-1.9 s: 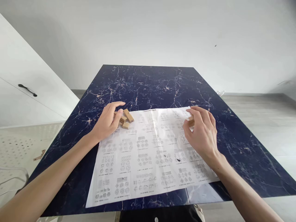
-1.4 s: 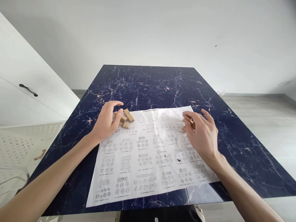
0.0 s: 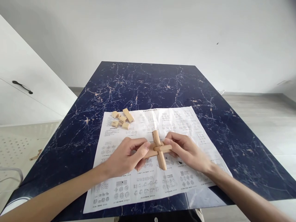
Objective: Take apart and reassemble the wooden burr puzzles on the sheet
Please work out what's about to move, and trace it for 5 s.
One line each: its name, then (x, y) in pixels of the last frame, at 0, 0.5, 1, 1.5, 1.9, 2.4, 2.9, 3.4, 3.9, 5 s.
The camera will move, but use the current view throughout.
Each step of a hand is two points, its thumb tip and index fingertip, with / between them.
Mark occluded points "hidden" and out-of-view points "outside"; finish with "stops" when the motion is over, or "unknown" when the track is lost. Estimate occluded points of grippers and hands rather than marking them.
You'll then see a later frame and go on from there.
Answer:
flat wooden piece with side-opening slot, marked 1: (154, 151) (149, 149) (148, 149) (150, 150) (149, 143) (148, 146) (150, 156) (151, 157) (152, 160) (148, 154)
flat wooden piece with closed oval slot, marked 2: (160, 150) (155, 149) (155, 151) (158, 151) (154, 142) (152, 141) (151, 148) (150, 150) (151, 153) (148, 146)
flat notched wooden piece, marked 3: (162, 149) (158, 149) (158, 149) (161, 147) (157, 140) (149, 139) (147, 148) (147, 150) (148, 153) (146, 150)
left hand: (154, 145)/(144, 163) (164, 184)/(157, 125) (162, 174)/(158, 131) (154, 159)/(160, 129) (152, 150)/(152, 125) (155, 153)/(150, 128) (150, 181)/(159, 129) (153, 176)/(160, 137) (155, 179)/(163, 141) (150, 177)/(156, 128)
right hand: (163, 140)/(169, 152) (160, 143)/(164, 154) (160, 141)/(163, 153) (163, 139)/(165, 153) (163, 150)/(160, 153) (154, 156)/(153, 152) (159, 155)/(157, 157) (158, 156)/(157, 157) (155, 162)/(159, 160) (157, 158)/(156, 153)

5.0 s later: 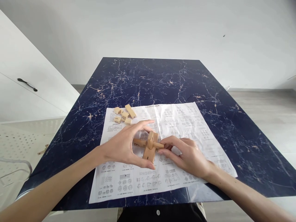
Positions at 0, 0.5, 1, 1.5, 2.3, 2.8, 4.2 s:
flat wooden piece with side-opening slot, marked 1: (150, 148) (137, 124) (129, 114) (128, 112) (128, 112) (128, 112) (133, 135)
flat wooden piece with closed oval slot, marked 2: (150, 141) (150, 146) (150, 146) (154, 139) (150, 141) (133, 115) (145, 135)
flat notched wooden piece, marked 3: (148, 144) (149, 146) (148, 146) (152, 139) (156, 139) (165, 123) (144, 115)
left hand: (152, 171)/(158, 123) (145, 139)/(138, 106) (138, 123)/(131, 102) (155, 169)/(159, 123) (152, 157)/(157, 125) (140, 128)/(135, 101) (140, 127)/(143, 121)
right hand: (159, 152)/(158, 148) (159, 153)/(158, 150) (159, 152)/(159, 150) (161, 141)/(162, 143) (165, 139)/(169, 145) (175, 123)/(179, 132) (162, 140)/(157, 141)

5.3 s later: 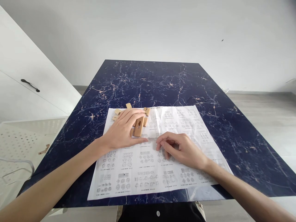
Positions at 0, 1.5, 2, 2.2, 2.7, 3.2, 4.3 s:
flat wooden piece with side-opening slot, marked 1: (132, 131) hidden hidden (131, 123) stops
left hand: (149, 142)/(147, 116) (132, 126)/(133, 137) (131, 123)/(133, 134) (126, 120)/(128, 130) (122, 122)/(125, 132) (116, 123)/(121, 135) (124, 113)/(128, 110)
right hand: (161, 143)/(157, 148) (162, 143)/(157, 147) (162, 140)/(158, 145) (164, 133)/(161, 136) (170, 116)/(166, 118) (169, 117)/(166, 119) (168, 117)/(165, 120)

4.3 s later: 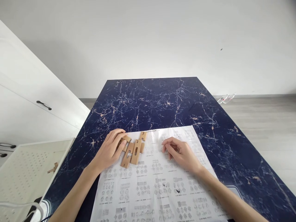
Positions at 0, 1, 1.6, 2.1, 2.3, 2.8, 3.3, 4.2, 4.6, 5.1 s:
pale notched square wooden bar: hidden hidden (130, 149) hidden hidden hidden (167, 157) (170, 148) (173, 139) (171, 135)
pale notched square wooden bar: hidden hidden (125, 162) hidden hidden hidden (159, 167) (160, 172) (159, 161) (159, 154)
pale notched square wooden bar: hidden hidden (127, 155) hidden hidden hidden (159, 159) (166, 162) (167, 165) (167, 165)
left hand: (124, 142)/(128, 136) (122, 143)/(121, 147) (121, 146)/(128, 149) (171, 159)/(170, 163) (171, 156)/(170, 157) (166, 159)/(166, 150) (162, 166)/(163, 148) (169, 185)/(162, 171) (161, 165)/(164, 163) (165, 162)/(168, 154)
right hand: (166, 145)/(164, 148) (165, 146)/(162, 148) (165, 147)/(162, 149) (173, 138)/(171, 140) (173, 139)/(170, 141) (167, 147)/(164, 148) (164, 157)/(162, 152) (166, 148)/(170, 149) (176, 136)/(177, 145) (173, 138)/(168, 134)

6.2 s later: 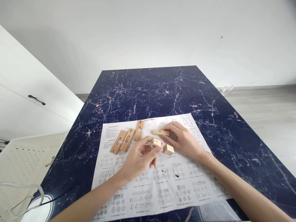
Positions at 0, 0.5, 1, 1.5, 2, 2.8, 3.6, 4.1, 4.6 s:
pale notched square wooden bar: (161, 133) (161, 133) (161, 150) stops
pale notched square wooden bar: (156, 144) (141, 143) (140, 140) (146, 140) (147, 140) (149, 138) (151, 137) (156, 136) (157, 133)
pale notched square wooden bar: (166, 149) (166, 149) (161, 145) (164, 140) (161, 156) (166, 138) (165, 136) (162, 146) (160, 141)
left hand: (163, 147)/(162, 148) (136, 129)/(142, 144) (137, 129)/(142, 144) (144, 131)/(154, 142) unknown
right hand: (162, 135)/(162, 133) (163, 135)/(162, 132) (161, 144)/(162, 144) (166, 138)/(162, 142) (167, 157)/(158, 153) (168, 131)/(161, 127) (170, 129)/(167, 134) (168, 140)/(165, 141) (164, 141)/(164, 139)

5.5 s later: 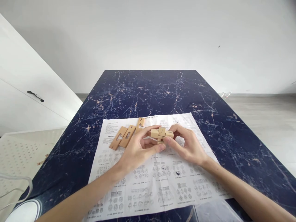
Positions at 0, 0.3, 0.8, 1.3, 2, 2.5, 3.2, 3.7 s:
pale notched square wooden bar: (161, 134) (162, 142) (162, 143) (154, 129) (161, 139) (162, 140) (163, 142) (156, 132)
pale notched square wooden bar: (162, 134) (163, 135) (163, 137) (152, 126) (160, 135) (161, 135) (162, 136) (154, 128)
left hand: (167, 145)/(162, 127) (161, 135)/(163, 131) (162, 139)/(163, 131) (163, 140)/(153, 121) (171, 152)/(164, 134) (170, 156)/(162, 131) (171, 157)/(163, 130) (165, 143)/(156, 124)
right hand: (164, 138)/(170, 141) (165, 139)/(170, 145) (165, 138)/(175, 148) (160, 143)/(164, 133) (167, 137)/(165, 135) (167, 137)/(165, 136) (167, 139)/(166, 138) (168, 131)/(168, 128)

